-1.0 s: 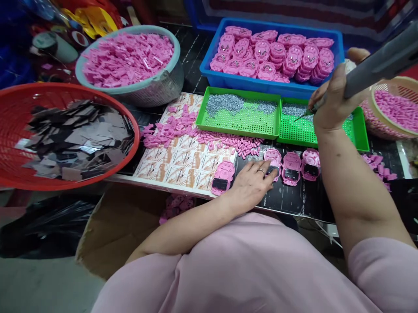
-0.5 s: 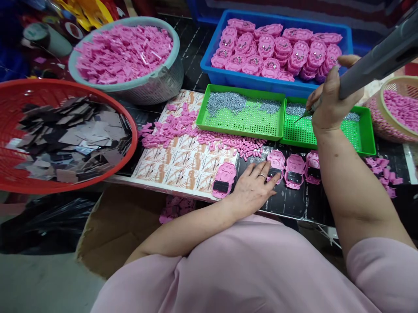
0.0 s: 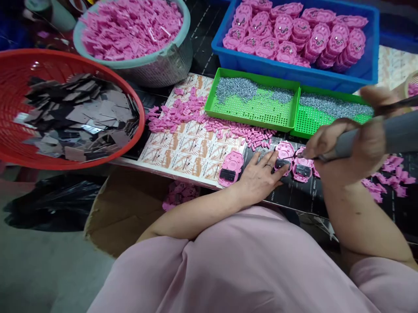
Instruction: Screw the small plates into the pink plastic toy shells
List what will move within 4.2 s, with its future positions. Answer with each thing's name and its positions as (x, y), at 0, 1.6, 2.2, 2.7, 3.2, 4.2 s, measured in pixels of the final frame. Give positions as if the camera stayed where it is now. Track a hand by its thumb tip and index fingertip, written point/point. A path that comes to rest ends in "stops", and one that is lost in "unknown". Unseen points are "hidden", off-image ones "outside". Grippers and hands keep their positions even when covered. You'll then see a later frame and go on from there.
grey electric screwdriver: (372, 139) hidden hidden hidden outside hidden
pink toy shell with black plate: (231, 169) (235, 170) (236, 169) (233, 169) (268, 163) (270, 163)
left hand: (281, 182)/(288, 165) (230, 180)/(233, 172) (233, 181)/(235, 172) (234, 180)/(237, 172) (267, 173)/(269, 166) (269, 173)/(269, 168)

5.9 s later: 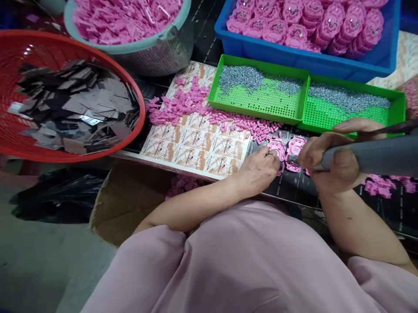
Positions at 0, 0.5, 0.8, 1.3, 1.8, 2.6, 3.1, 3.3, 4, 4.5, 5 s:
grey electric screwdriver: (369, 156) outside outside outside (372, 155) (371, 170) outside outside (384, 101) (334, 164) (335, 170)
left hand: (272, 166)/(274, 165) (273, 167)/(272, 163) (273, 167)/(273, 162) (273, 167)/(273, 162) (274, 169)/(274, 164) (272, 168)/(272, 165) (272, 166)/(273, 163) (272, 167)/(274, 163) (278, 173)/(278, 158) (274, 176)/(274, 159) (275, 175)/(275, 160)
right hand: (331, 154)/(323, 145) outside outside outside (380, 156)/(380, 120) (320, 174)/(324, 148) outside (405, 21)/(413, 19) unknown

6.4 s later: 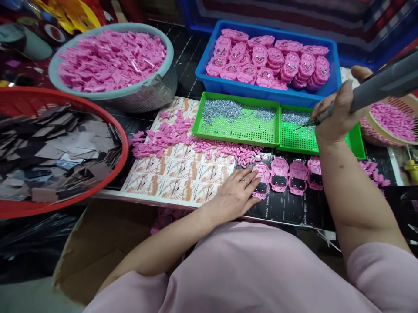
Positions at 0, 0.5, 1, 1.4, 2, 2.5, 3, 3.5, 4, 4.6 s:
grey electric screwdriver: hidden (360, 85) (309, 180) (290, 186) (300, 178) outside hidden hidden hidden hidden
pink toy shell with black plate: (261, 179) (261, 180) (261, 180) (260, 181) (260, 180) (262, 172) (250, 181) (221, 190) stops
pink toy shell with black plate: (279, 174) (279, 174) (279, 174) (279, 174) (281, 173) (282, 172) (269, 181) (246, 190) (240, 195) (240, 195)
pink toy shell with black plate: (298, 177) (298, 177) (298, 177) (298, 177) (298, 177) (298, 177) (286, 183) (267, 195) stops
pink toy shell with black plate: (315, 174) (315, 174) (315, 174) (315, 174) (315, 174) (315, 174) (307, 186) (284, 195) stops
left hand: (260, 198)/(261, 179) (260, 198)/(263, 183) (262, 198)/(266, 183) (263, 198)/(266, 183) (263, 197)/(266, 183) (287, 208)/(297, 181) (299, 220)/(311, 197) (264, 227)/(270, 200) (246, 215)/(254, 197) (246, 219)/(253, 200)

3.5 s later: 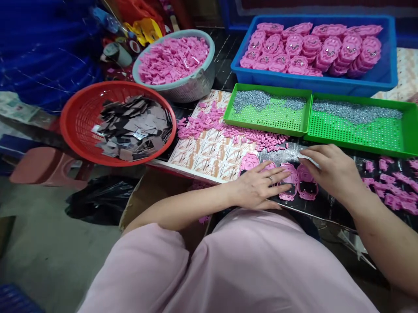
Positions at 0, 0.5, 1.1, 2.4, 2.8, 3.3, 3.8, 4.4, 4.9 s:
left hand: (282, 209)/(291, 186) (265, 197)/(274, 182) (265, 200)/(273, 184) (266, 198)/(271, 181) (266, 198)/(271, 182) (266, 199)/(273, 182) (287, 199)/(296, 186) (285, 197)/(293, 187) (284, 195)/(293, 187)
right hand: (302, 161)/(298, 153) (280, 149)/(280, 145) (241, 156)/(246, 158) (264, 154)/(264, 152) (258, 159)/(263, 159) (279, 142)/(279, 142) (273, 148)/(273, 148) (275, 159)/(280, 159) (279, 152)/(286, 147)

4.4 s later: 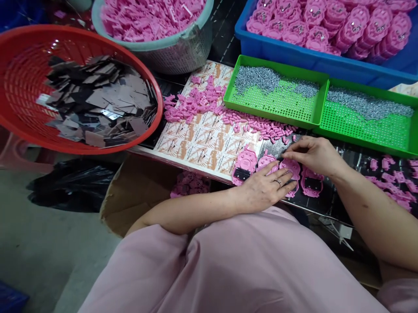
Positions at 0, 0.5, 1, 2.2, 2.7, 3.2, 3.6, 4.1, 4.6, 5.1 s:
small pink plastic clip: hidden hidden hidden hidden hidden hidden (337, 185) (339, 180) (308, 165) (311, 167)
left hand: (287, 193)/(296, 183) (287, 191)/(296, 183) (302, 201)/(314, 187) (305, 194)/(315, 187) stops
right hand: (280, 153)/(284, 153) (284, 145)/(290, 140) (314, 143)/(312, 141) (299, 158)/(304, 154) (381, 183)/(377, 178) (382, 178)/(379, 175) (348, 186)/(343, 181) (337, 185)/(332, 178) (313, 172)/(308, 165) (344, 171)/(344, 161)

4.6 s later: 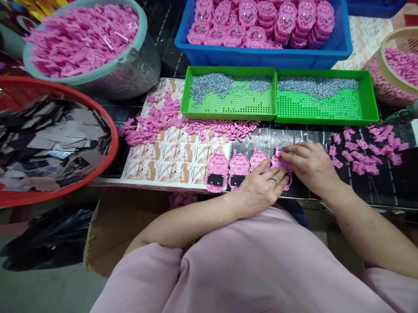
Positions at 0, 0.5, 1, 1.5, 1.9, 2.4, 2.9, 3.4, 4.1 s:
small pink plastic clip: hidden hidden (308, 150) (258, 156) (257, 158) (260, 157) hidden hidden hidden
small pink plastic clip: hidden hidden hidden hidden hidden (336, 163) (247, 165) (236, 163) (240, 163)
left hand: (283, 185)/(289, 177) (281, 185)/(289, 178) (271, 180)/(275, 172) (260, 190)/(264, 178) (257, 187)/(264, 176) (262, 188)/(267, 178) (254, 191)/(257, 187) (229, 185)/(233, 178) (241, 194)/(245, 181)
right hand: (285, 161)/(280, 156) (311, 153)/(309, 143) (310, 152)/(306, 145) (265, 159)/(259, 156) (258, 162)/(258, 157) (331, 162)/(338, 156) (259, 183)/(252, 174) (245, 170)/(238, 165) (241, 169)/(242, 163)

